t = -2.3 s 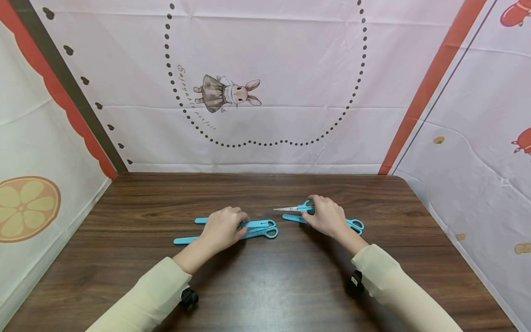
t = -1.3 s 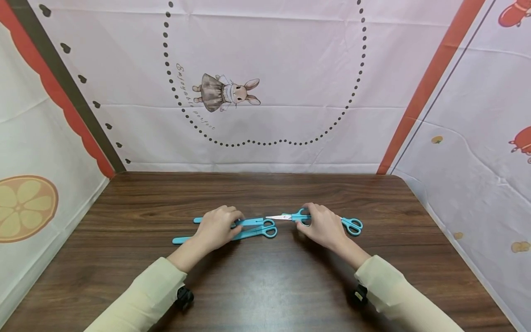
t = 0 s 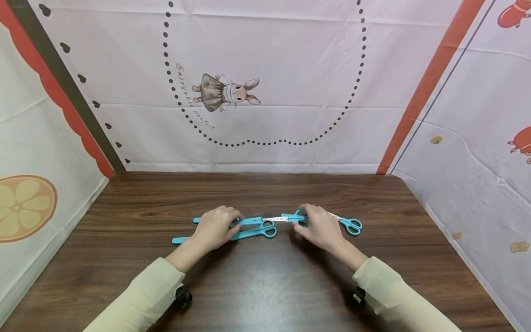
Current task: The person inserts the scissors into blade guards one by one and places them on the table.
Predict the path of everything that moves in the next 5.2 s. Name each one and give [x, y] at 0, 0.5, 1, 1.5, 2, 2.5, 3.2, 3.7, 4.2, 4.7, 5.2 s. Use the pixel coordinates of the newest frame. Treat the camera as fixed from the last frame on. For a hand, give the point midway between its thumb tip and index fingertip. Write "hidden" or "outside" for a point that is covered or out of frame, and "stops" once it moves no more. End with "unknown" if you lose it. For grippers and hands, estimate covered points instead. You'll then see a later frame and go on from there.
blue-handled scissors: [290, 219] [288, 220] [285, 222] [282, 223] stops
blue blade guard: [250, 220] [252, 220] [257, 223] [258, 224] [260, 223] [262, 224] stops
left hand: [238, 224] [240, 225] [244, 226] [246, 226] [248, 226] [250, 227] [250, 227] stops
right hand: [294, 216] [291, 217] [288, 220] [285, 221] [285, 221] [286, 221] [286, 221] [286, 219] stops

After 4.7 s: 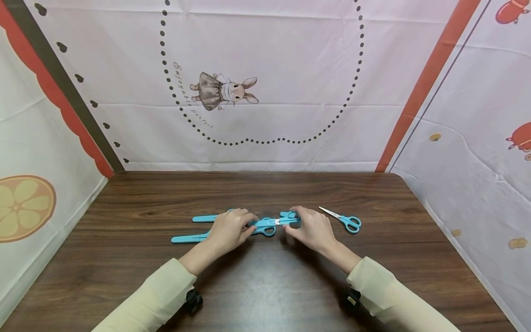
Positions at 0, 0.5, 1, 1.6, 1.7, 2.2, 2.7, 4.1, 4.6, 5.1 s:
blue-handled scissors: [281, 221] [278, 222] [277, 223] [278, 226] [278, 227] [279, 235] [283, 238] [287, 241] stops
blue blade guard: [264, 223] [263, 224] [263, 226] [263, 229] [263, 229] [263, 237] [267, 240] stops
left hand: [254, 225] [253, 226] [254, 227] [254, 232] [254, 233] [253, 239] [258, 243] [262, 244] [262, 243] [264, 233]
right hand: [284, 219] [281, 219] [279, 220] [279, 225] [279, 227] [282, 236] [288, 238] [292, 243] [292, 240] [296, 236]

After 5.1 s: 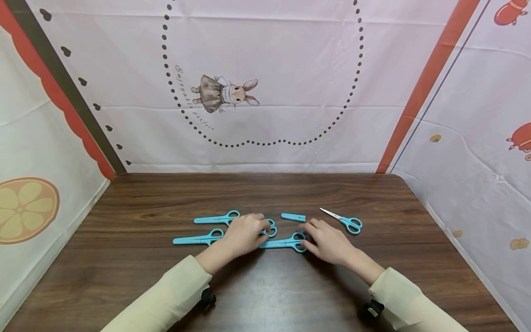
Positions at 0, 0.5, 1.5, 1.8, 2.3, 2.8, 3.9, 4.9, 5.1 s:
left hand: [265, 234] [270, 223] [280, 214] [281, 211] [288, 213] stops
right hand: [297, 237] [299, 228] [323, 215] [330, 213] [338, 212] [348, 214] [348, 223] stops

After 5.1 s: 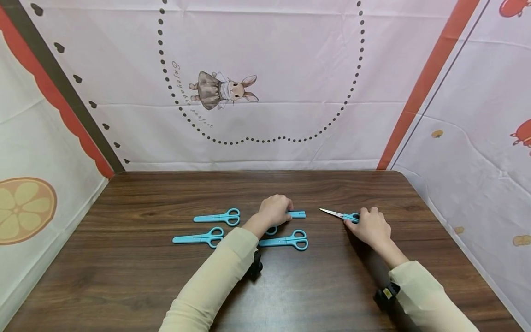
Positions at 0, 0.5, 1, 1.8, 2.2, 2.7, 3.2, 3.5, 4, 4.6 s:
blue-handled scissors: [345, 217] [348, 216] [348, 214] [333, 212] [323, 213] [315, 216] [307, 214] [302, 214] [298, 215] [294, 215]
blue blade guard: [295, 214] [295, 214] [293, 211] [285, 212] [278, 213] [268, 211] [263, 211] [259, 212] stops
left hand: [289, 215] [288, 215] [287, 212] [278, 213] [272, 214] [261, 212] [255, 213] [252, 215] stops
right hand: [353, 222] [356, 220] [356, 217] [339, 213] [328, 214] [320, 215] [311, 214] [306, 214] [301, 214] [298, 214]

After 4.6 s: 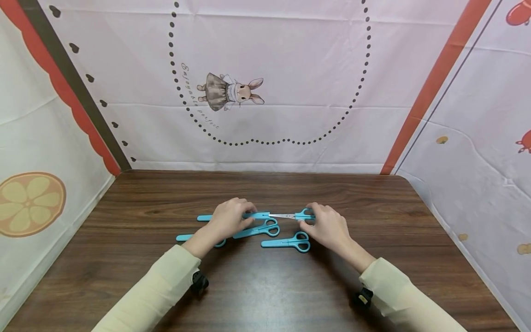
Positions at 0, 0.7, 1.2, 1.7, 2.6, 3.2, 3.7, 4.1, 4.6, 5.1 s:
blue-handled scissors: [297, 217] [295, 217] [292, 218] [291, 219] [289, 218] stops
blue blade guard: [259, 215] [260, 216] [263, 217] [267, 219] [268, 218] stops
left hand: [252, 218] [252, 218] [256, 220] [260, 221] [261, 221] [262, 219] stops
right hand: [301, 216] [299, 216] [295, 218] [294, 218] [292, 217] [292, 214] [290, 215] stops

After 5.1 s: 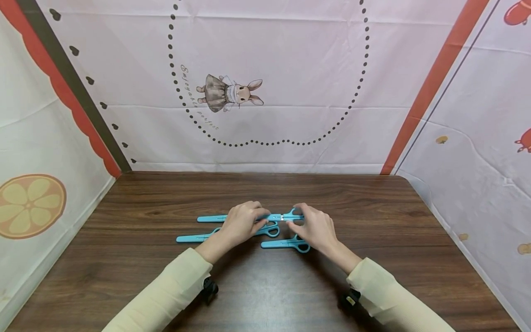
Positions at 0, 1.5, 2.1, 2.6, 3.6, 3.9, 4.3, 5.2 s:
blue-handled scissors: [285, 217] [284, 219] [291, 214] [301, 210] [307, 214] [308, 215] stops
blue blade guard: [271, 218] [270, 220] [276, 214] [286, 211] [292, 213] [294, 214] stops
left hand: [266, 219] [264, 222] [268, 217] [276, 212] [284, 213] [286, 215] stops
right hand: [287, 215] [287, 221] [295, 215] [305, 212] [312, 215] [313, 217] stops

